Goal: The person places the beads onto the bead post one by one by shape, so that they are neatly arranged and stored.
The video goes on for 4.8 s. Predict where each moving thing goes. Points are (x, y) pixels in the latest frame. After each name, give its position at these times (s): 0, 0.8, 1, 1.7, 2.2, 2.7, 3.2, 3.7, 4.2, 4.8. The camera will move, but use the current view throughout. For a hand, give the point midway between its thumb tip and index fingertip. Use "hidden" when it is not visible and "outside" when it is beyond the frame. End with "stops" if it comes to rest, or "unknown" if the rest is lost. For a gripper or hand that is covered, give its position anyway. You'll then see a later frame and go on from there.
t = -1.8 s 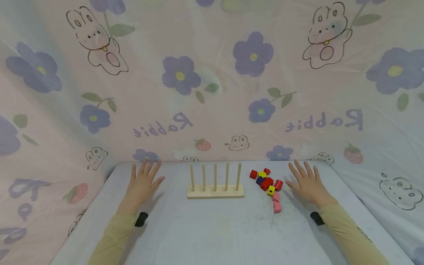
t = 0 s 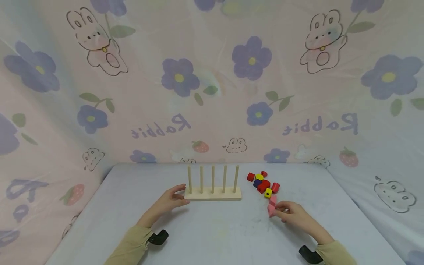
wooden five-post bead stand: (213, 194) (213, 194) (213, 194) (213, 194) (218, 195) stops
pink triangular bead: (272, 210) (268, 213) (267, 214) (261, 208) (238, 175) (204, 169) (196, 167) (197, 181) (197, 193) (197, 194)
left hand: (188, 194) (189, 194) (190, 194) (190, 194) (195, 197) stops
right hand: (276, 213) (268, 214) (266, 214) (261, 210) (240, 178) (205, 169) (197, 167) (201, 177) (202, 191) (209, 194)

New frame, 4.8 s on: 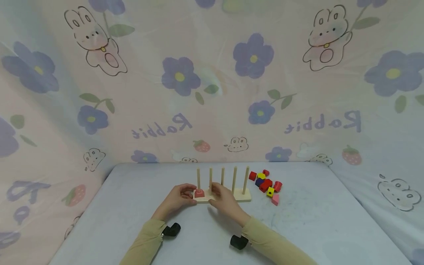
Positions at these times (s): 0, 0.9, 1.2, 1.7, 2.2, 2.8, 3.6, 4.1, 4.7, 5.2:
pink triangular bead: (276, 199) (276, 199) (276, 199) (276, 199) (277, 199) (281, 202) (269, 173) (234, 163) (200, 166) (198, 165)
right hand: (211, 194) (274, 187) (278, 192) (278, 198) (279, 201) (281, 205) (270, 175) (235, 164) (200, 167) (198, 166)

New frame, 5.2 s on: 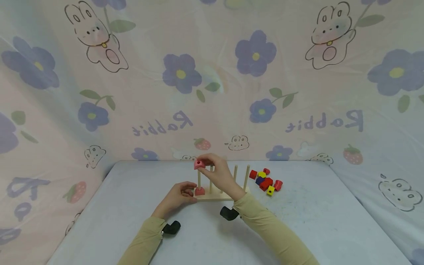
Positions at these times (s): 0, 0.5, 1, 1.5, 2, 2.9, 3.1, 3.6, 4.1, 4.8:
pink triangular bead: (199, 163) (199, 167) (199, 183) (199, 187) stops
yellow polygonal bead: (270, 191) (270, 191) (270, 191) (270, 191) (270, 191) (270, 191) (271, 191) (271, 191) (272, 193) (269, 169)
right hand: (199, 164) (199, 167) (202, 181) (205, 185) (224, 190) (275, 188) (274, 190) (274, 190) (276, 192) (272, 168)

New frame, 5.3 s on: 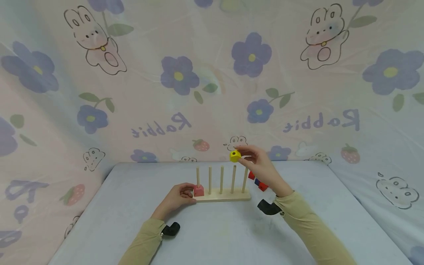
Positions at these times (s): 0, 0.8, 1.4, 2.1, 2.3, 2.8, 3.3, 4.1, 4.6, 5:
yellow polygonal bead: (235, 156) (209, 164) (210, 176) (209, 191) stops
right hand: (239, 155) (212, 163) (215, 175) (215, 189) (215, 189) (224, 189) (248, 192) (270, 180) stops

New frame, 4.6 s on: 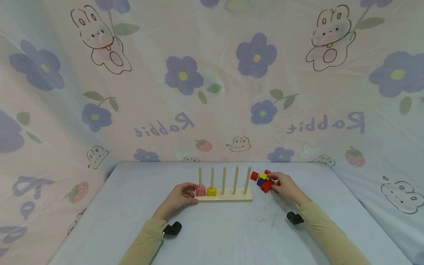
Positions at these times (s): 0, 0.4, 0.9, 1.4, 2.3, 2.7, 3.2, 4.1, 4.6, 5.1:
red polygonal bead: (270, 183) (270, 184) (271, 186) (270, 180) (240, 154) (220, 157) (212, 165) (212, 183) (212, 186) (212, 186)
right hand: (272, 182) (271, 184) (272, 187) (273, 181) (242, 154) (223, 160) (214, 165) (215, 183) (217, 185) (234, 191)

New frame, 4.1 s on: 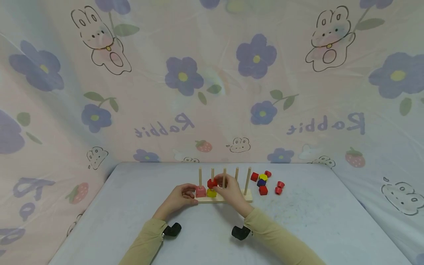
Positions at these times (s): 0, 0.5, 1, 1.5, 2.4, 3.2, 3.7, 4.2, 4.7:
yellow polygonal bead: (263, 177) (263, 177) (263, 177) (263, 177) (263, 177) (266, 180) (266, 181) (267, 179) (264, 157)
right hand: (215, 184) (217, 186) (234, 192) (261, 186) (267, 176) (267, 180) (267, 182) (268, 180) (264, 157)

